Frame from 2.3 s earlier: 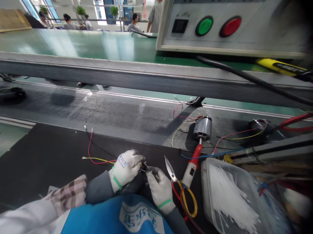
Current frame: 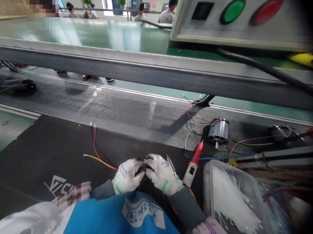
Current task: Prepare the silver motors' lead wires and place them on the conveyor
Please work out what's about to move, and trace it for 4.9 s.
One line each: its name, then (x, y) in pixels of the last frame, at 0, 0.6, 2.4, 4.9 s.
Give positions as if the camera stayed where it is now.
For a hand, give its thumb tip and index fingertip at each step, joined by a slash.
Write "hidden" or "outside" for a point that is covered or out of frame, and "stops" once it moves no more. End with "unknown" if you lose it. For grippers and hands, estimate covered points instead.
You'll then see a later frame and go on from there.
silver motor with lead wires: (141, 174) (141, 176) (135, 188) (155, 116)
scissors with red and yellow handles: (174, 170) (174, 170) (157, 195) (176, 205)
blue test lead with clip: (202, 159) (202, 159) (202, 159) (159, 227)
white zip tie: (145, 165) (150, 170) (137, 147) hidden
left hand: (143, 171)/(144, 167) (143, 170)/(145, 169) (141, 154)/(141, 157) (152, 166)/(148, 170)
right hand: (148, 170)/(142, 163) (157, 175)/(155, 180) (156, 211)/(155, 185) (151, 209)/(142, 206)

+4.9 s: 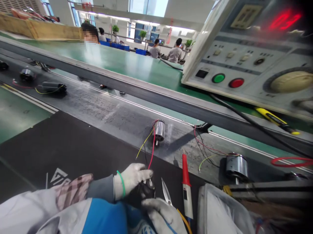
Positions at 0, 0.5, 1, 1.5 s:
red and white test probe: (186, 182) (186, 182) (186, 180) (184, 172)
blue test lead with clip: (159, 213) (160, 214) (158, 208) (156, 204)
right hand: (150, 208)/(141, 205) (148, 206)/(140, 205) (185, 194)/(194, 190) (191, 182)/(188, 174)

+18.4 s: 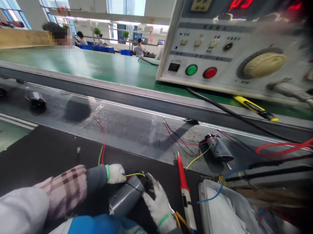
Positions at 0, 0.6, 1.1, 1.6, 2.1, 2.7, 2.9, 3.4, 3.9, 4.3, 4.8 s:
silver motor with lead wires: (127, 195) (125, 198) (126, 201) (127, 202) (127, 200) (132, 193) (135, 192) (135, 192) (136, 195) (136, 189) (136, 190)
white zip tie: hidden hidden hidden hidden hidden (143, 174) (146, 173) (148, 176) (152, 179) (147, 179) (153, 174)
left hand: (129, 177)/(124, 180) (138, 180)/(138, 171) (140, 181)/(135, 180) (143, 184)/(138, 181) (144, 182)/(137, 178) (136, 176)/(143, 170) (138, 176)/(146, 167) (144, 172)/(147, 172) (147, 179)/(150, 179) (138, 180)/(139, 173) (141, 180)/(143, 176)
right hand: (146, 190)/(147, 172) (141, 178)/(139, 167) outside outside unknown

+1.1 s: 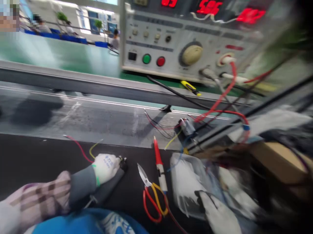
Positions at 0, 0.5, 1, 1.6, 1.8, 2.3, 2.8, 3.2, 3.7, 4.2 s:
silver motor with lead wires: (108, 183) (109, 184) (108, 183) (113, 175) (115, 174) (116, 174) (117, 176) (117, 172) (117, 172) hidden
white zip tie: hidden hidden hidden (123, 158) (125, 156) (127, 158) (130, 160) (127, 161) (131, 156) (136, 174)
left hand: (120, 164)/(115, 165) (123, 166)/(118, 166) (123, 164)/(117, 163) (116, 161)/(122, 155) (117, 161)/(125, 152) (123, 156)/(125, 155) (126, 161)/(130, 161) (118, 164)/(120, 159) (121, 163)/(123, 160) unknown
right hand: (197, 188)/(193, 193) (188, 213)/(185, 220) unknown

